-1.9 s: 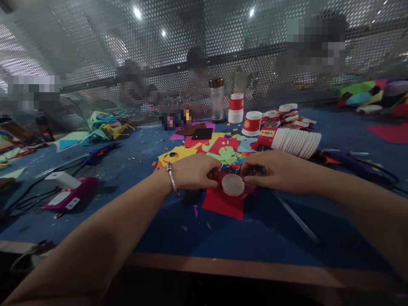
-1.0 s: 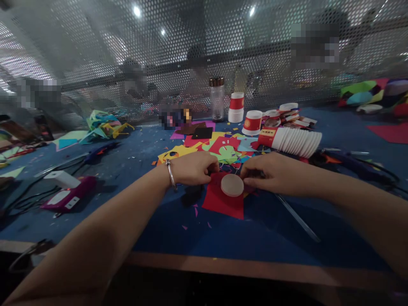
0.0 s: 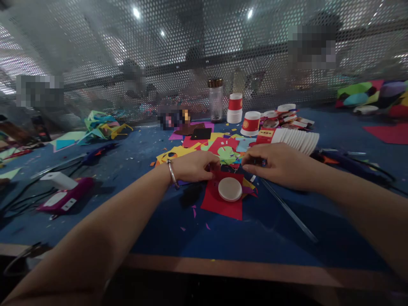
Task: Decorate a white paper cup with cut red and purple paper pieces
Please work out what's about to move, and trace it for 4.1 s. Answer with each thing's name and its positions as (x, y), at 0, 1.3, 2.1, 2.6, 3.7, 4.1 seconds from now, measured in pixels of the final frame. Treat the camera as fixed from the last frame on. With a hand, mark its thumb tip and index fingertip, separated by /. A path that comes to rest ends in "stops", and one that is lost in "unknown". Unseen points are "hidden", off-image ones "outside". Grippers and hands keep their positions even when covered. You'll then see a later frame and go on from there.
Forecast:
white paper cup with purple decorations: (230, 190) (228, 189) (228, 202) (226, 196) (227, 192) (230, 189)
red paper sheet: (222, 200) (217, 196) (216, 212) (215, 213) (228, 232) (228, 232)
left hand: (212, 176)/(215, 177) (216, 170)/(215, 174) (225, 213)/(231, 187) (224, 211)/(227, 191) (233, 198)/(235, 181) (238, 210)/(236, 209)
right hand: (243, 168)/(244, 171) (243, 168)/(244, 170) (244, 168)/(245, 170) (244, 167)/(246, 170) (258, 155)/(260, 158) (305, 151)/(307, 158)

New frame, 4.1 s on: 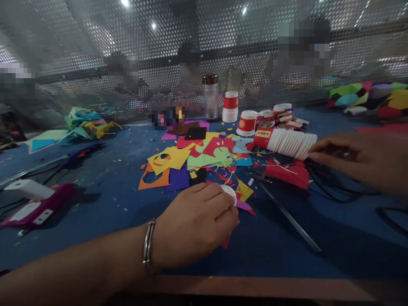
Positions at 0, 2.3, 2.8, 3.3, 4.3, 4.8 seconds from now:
blue hot glue gun: hidden hidden hidden (269, 156) (241, 141) (237, 152)
left hand: (238, 219)/(235, 218) (229, 210)/(227, 197) (232, 235)/(236, 210) (233, 225)/(236, 210) (245, 248)/(237, 212) (233, 229)/(238, 211)

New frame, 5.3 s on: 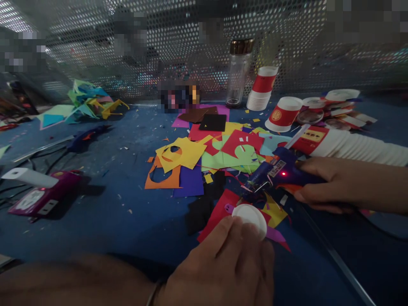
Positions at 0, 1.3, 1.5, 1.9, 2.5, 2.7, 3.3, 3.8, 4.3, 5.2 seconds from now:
white paper cup with purple decorations: (249, 222) (247, 221) (247, 220) (246, 218) (245, 216) (245, 215) (246, 215) (246, 214) (247, 215) (249, 226)
blue hot glue gun: hidden (292, 176) (296, 177) (312, 182) (328, 193) (329, 196) (332, 197) (336, 194) (380, 181) (401, 182)
left hand: (261, 269)/(269, 246) outside/(273, 243) outside/(270, 243) outside/(265, 242) outside/(265, 245) outside/(262, 245) outside/(262, 245) outside/(263, 243) outside/(265, 245) (227, 195)/(224, 188)

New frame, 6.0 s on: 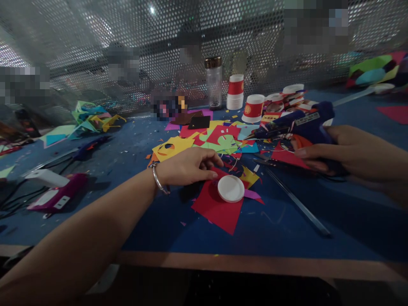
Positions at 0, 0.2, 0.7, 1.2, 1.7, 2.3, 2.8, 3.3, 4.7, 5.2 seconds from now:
white paper cup with purple decorations: (231, 189) (230, 188) (234, 161) (233, 187) stops
red paper sheet: (219, 204) (219, 204) (234, 180) (247, 198) stops
blue hot glue gun: (306, 127) (307, 126) (310, 125) (309, 127) (310, 124) (291, 150) (283, 157) (280, 157) (306, 177) (307, 181)
left hand: (218, 177)/(219, 172) (217, 174)/(217, 173) (214, 160)/(208, 156) (223, 193)/(208, 191) (231, 188)/(223, 172) (235, 201)/(224, 181) (235, 198)/(225, 182) stops
right hand: (283, 148)/(327, 170) (282, 149)/(324, 168) (287, 149)/(325, 166) (289, 152)/(326, 167) (285, 153)/(323, 168) (283, 172)/(317, 182) (281, 177)/(310, 189) (277, 176)/(309, 192) (293, 193)/(335, 213) unknown

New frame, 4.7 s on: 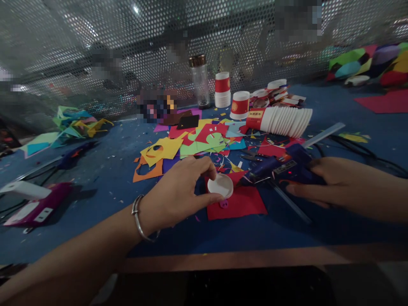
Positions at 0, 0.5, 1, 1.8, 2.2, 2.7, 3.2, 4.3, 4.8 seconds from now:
blue hot glue gun: (288, 169) (287, 174) (287, 178) (291, 173) (289, 165) (358, 121) (378, 120) hidden (341, 136)
left hand: (222, 195)/(213, 183) (224, 197)/(214, 183) (222, 197)/(213, 183) (225, 198)/(214, 184) (221, 198)/(213, 183) (217, 195)/(208, 167) (221, 199)/(212, 168) (203, 177)/(201, 173) (206, 180)/(203, 179)

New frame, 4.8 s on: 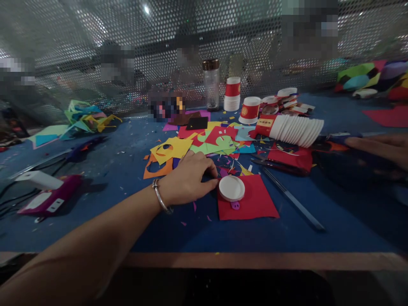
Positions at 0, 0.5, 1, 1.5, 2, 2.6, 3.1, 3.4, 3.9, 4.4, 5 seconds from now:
white paper cup with purple decorations: (231, 190) (231, 190) (231, 190) (231, 186) (225, 173) (227, 168) (225, 168) (223, 167) (223, 166) (218, 163) (216, 159)
red paper sheet: (247, 199) (247, 199) (247, 199) (245, 197) (239, 179) (242, 175) (243, 178) (245, 180) (245, 180) (236, 178) (231, 174)
left hand: (216, 181)/(213, 180) (213, 183)/(215, 178) (212, 184)/(215, 182) (216, 176)/(214, 177) (214, 160)/(210, 160) (226, 164)/(218, 152) (225, 174)/(221, 154) (224, 172)/(221, 154) (224, 171)/(220, 153) (218, 158)/(217, 155) (212, 154)/(215, 155)

